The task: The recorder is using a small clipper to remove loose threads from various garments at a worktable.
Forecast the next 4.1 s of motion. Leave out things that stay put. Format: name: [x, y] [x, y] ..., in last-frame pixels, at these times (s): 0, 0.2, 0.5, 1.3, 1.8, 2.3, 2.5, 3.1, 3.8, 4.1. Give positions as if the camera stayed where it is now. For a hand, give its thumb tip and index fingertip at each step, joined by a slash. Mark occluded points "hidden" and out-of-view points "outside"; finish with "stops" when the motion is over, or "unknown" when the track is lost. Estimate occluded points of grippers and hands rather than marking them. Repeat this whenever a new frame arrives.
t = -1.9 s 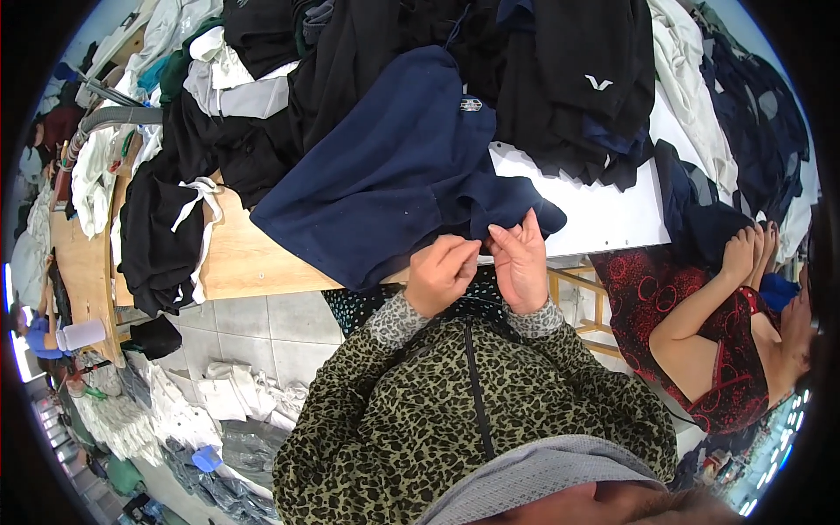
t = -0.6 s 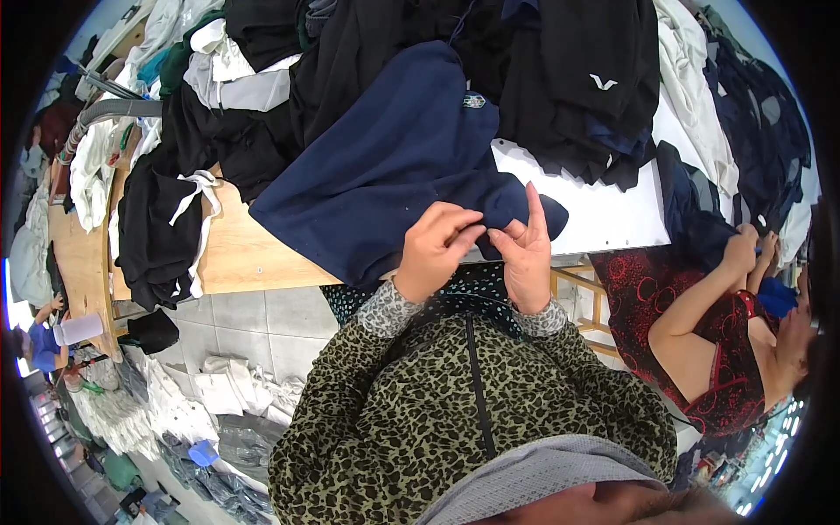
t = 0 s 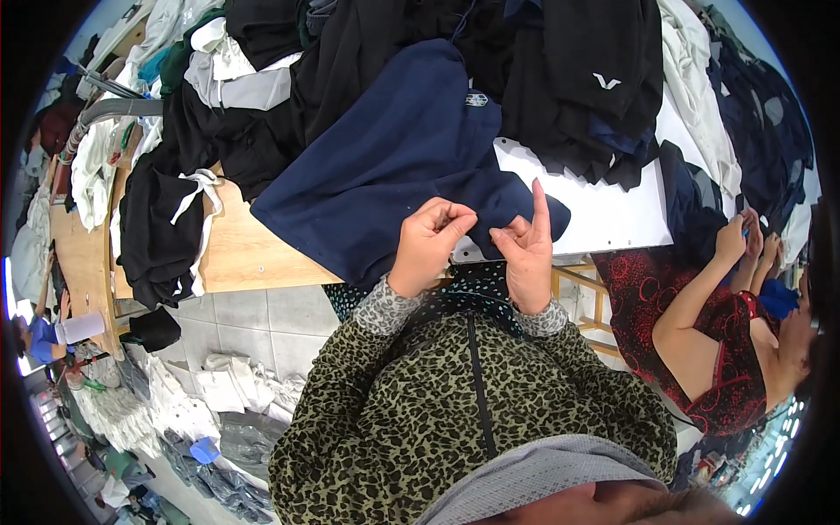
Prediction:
small metal thread clipper: hidden hidden [446, 211] [456, 220] [452, 214] [441, 216] [437, 217] [424, 219] stops
left hand: [471, 217]/[470, 220] [479, 221]/[475, 222] [474, 217]/[473, 224] [468, 220]/[475, 218] [470, 213]/[473, 213] [468, 224]/[471, 219] [441, 194]/[445, 185] [451, 220]/[454, 218] [449, 212]/[448, 218] [451, 213]/[449, 220]
right hand: [496, 232]/[533, 182] [495, 234]/[533, 182] [496, 237]/[533, 184] [526, 200]/[516, 207] [534, 197]/[520, 208] [500, 225]/[494, 200] [489, 243]/[477, 223] [484, 219]/[476, 190] [493, 221]/[502, 188] [494, 220]/[503, 189]

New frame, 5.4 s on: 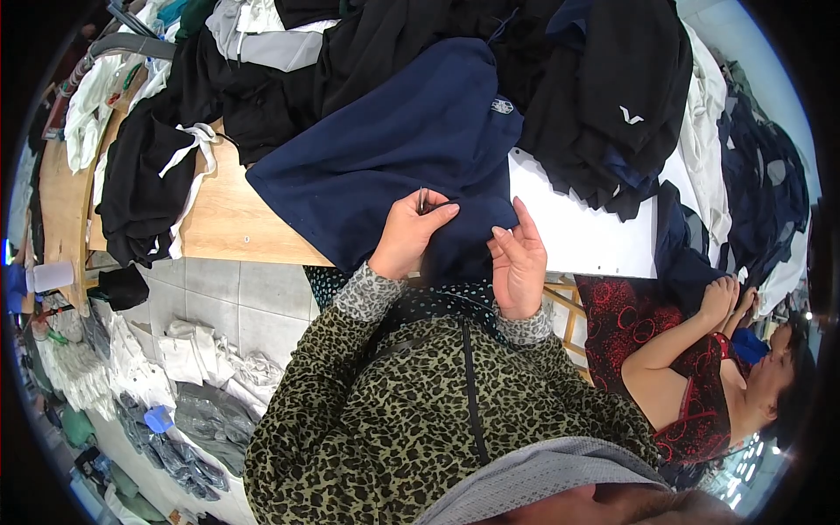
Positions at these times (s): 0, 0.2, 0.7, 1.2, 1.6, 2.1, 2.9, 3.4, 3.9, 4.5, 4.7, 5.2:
navy blue garment with crest: [404, 156] [406, 155] [405, 157] [406, 156] [405, 157] [411, 152] [423, 154] [422, 155] [418, 155] stops
small metal thread clipper: [423, 203] [426, 211] [449, 208] [452, 208] [450, 211] [453, 215] hidden hidden hidden hidden hidden [461, 213]
left hand: [458, 205]/[451, 206] [454, 206]/[447, 197] [474, 209]/[472, 216] [479, 210]/[474, 219] [484, 218]/[477, 222] [474, 244]/[484, 212] [470, 253]/[487, 242] [470, 252]/[481, 239] [496, 223]/[491, 219] [488, 225]/[485, 219] [482, 224]/[479, 227] [489, 220]/[486, 226]
right hand: [498, 229]/[513, 199] [497, 231]/[511, 200] [500, 234]/[509, 204] [501, 235]/[513, 204] [502, 239]/[519, 201] [500, 261]/[493, 230] [544, 228]/[552, 199] [531, 229]/[547, 198] [507, 234]/[525, 200] [500, 236]/[518, 200] [499, 236]/[517, 202] [493, 242]/[510, 204]

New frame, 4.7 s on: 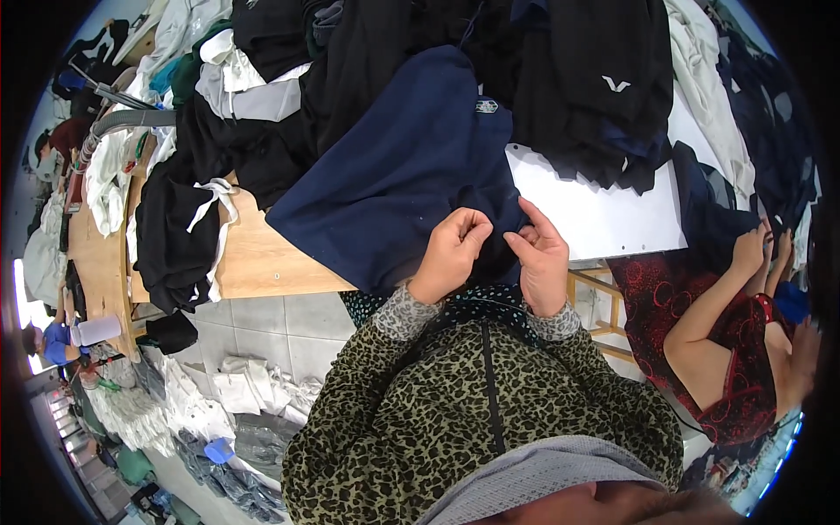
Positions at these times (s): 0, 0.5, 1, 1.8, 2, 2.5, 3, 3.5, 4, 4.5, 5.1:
small metal thread clipper: hidden [465, 221] [458, 223] [455, 224] [457, 237] [450, 227] [453, 228] [451, 232] [450, 232] [449, 233] hidden
left hand: [487, 227]/[485, 231] [493, 223]/[491, 228] [481, 215]/[482, 226] [480, 224]/[481, 230] [485, 231]/[484, 231] [478, 227]/[478, 234] [480, 228]/[479, 236] [475, 231]/[474, 240] [484, 240]/[482, 245] [476, 227]/[475, 234] [498, 241]/[490, 222]
right hand: [507, 236]/[519, 199] [501, 244]/[512, 202] [497, 244]/[508, 201] [506, 235]/[512, 202] [504, 237]/[510, 204] [496, 245]/[502, 207] [493, 247]/[496, 209] [494, 245]/[497, 207] [496, 248]/[493, 215] [499, 243]/[497, 216] [522, 225]/[522, 199]

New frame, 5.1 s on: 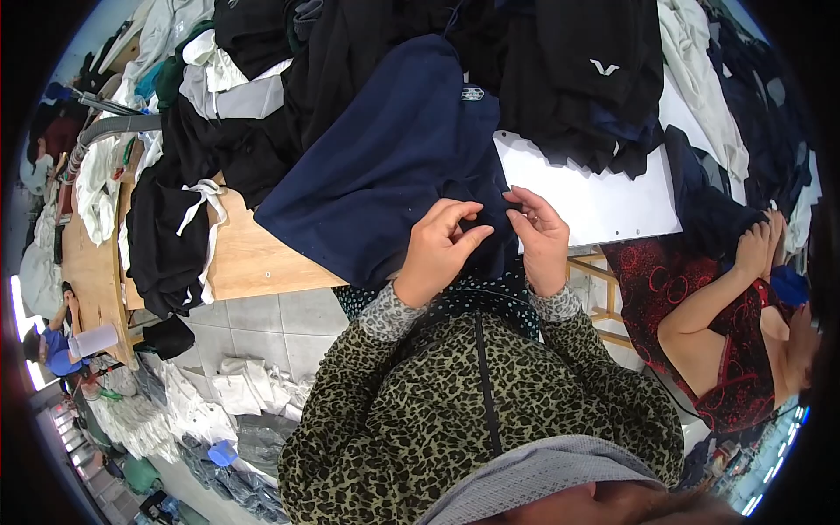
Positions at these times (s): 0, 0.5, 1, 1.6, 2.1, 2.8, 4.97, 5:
small metal thread clipper: hidden hidden hidden hidden hidden [474, 239] [451, 211] [452, 211]
left hand: [488, 231]/[480, 212] [481, 229]/[478, 233] [477, 232]/[475, 232] [485, 239]/[478, 242] [480, 209]/[469, 200] [475, 254]/[467, 226] [474, 215]/[477, 216] [475, 214]/[478, 216]
right hand: [512, 213]/[512, 187] [506, 219]/[507, 195] [502, 222]/[501, 201] [499, 216]/[496, 206] [493, 218]/[488, 216] [494, 215]/[494, 217] [495, 232]/[500, 178] [498, 227]/[503, 176]

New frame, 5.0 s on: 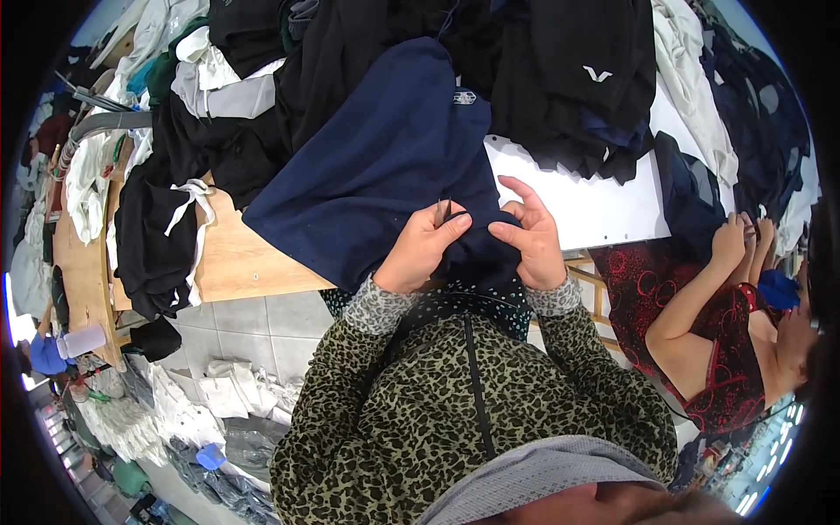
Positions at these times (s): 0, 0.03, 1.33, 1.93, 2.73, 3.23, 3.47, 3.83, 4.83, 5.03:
small metal thread clipper: [442, 214] [443, 213] [432, 213] hidden hidden [433, 227] stops
left hand: [465, 217]/[468, 219] [466, 217]/[469, 219] [453, 206]/[446, 197] [459, 226]/[459, 231] [467, 219]/[465, 225] [462, 219]/[461, 227] [456, 219]/[455, 225] stops
right hand: [486, 235]/[491, 182] [489, 230]/[495, 179] [493, 220]/[498, 177] [474, 233]/[470, 216] [484, 231]/[480, 211] [485, 236]/[487, 213] [481, 239]/[482, 206] [483, 234]/[476, 211] stops

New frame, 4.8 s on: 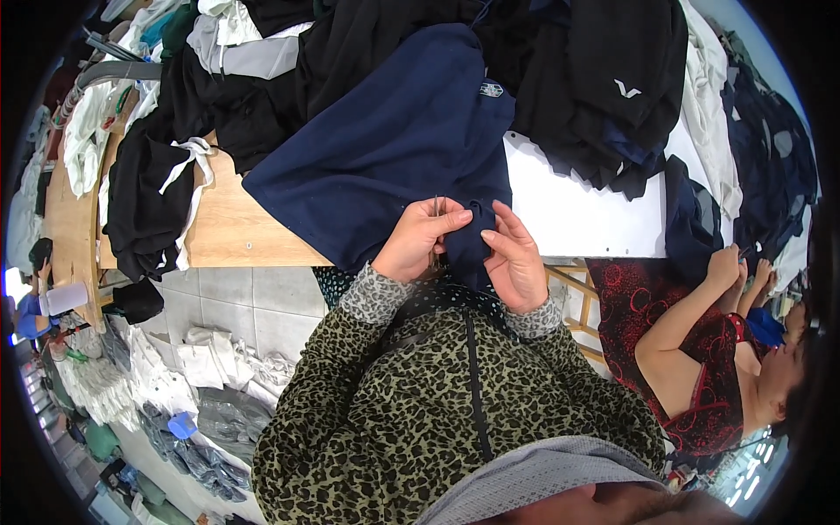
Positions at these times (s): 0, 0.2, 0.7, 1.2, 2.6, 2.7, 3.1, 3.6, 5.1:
left hand: [465, 210]/[461, 213] [465, 210]/[461, 213] [468, 206]/[462, 210] [458, 206]/[459, 208] [463, 220]/[462, 208] [468, 224]/[466, 204] [460, 214]/[461, 195] [458, 212]/[457, 191] [478, 236]/[475, 201]

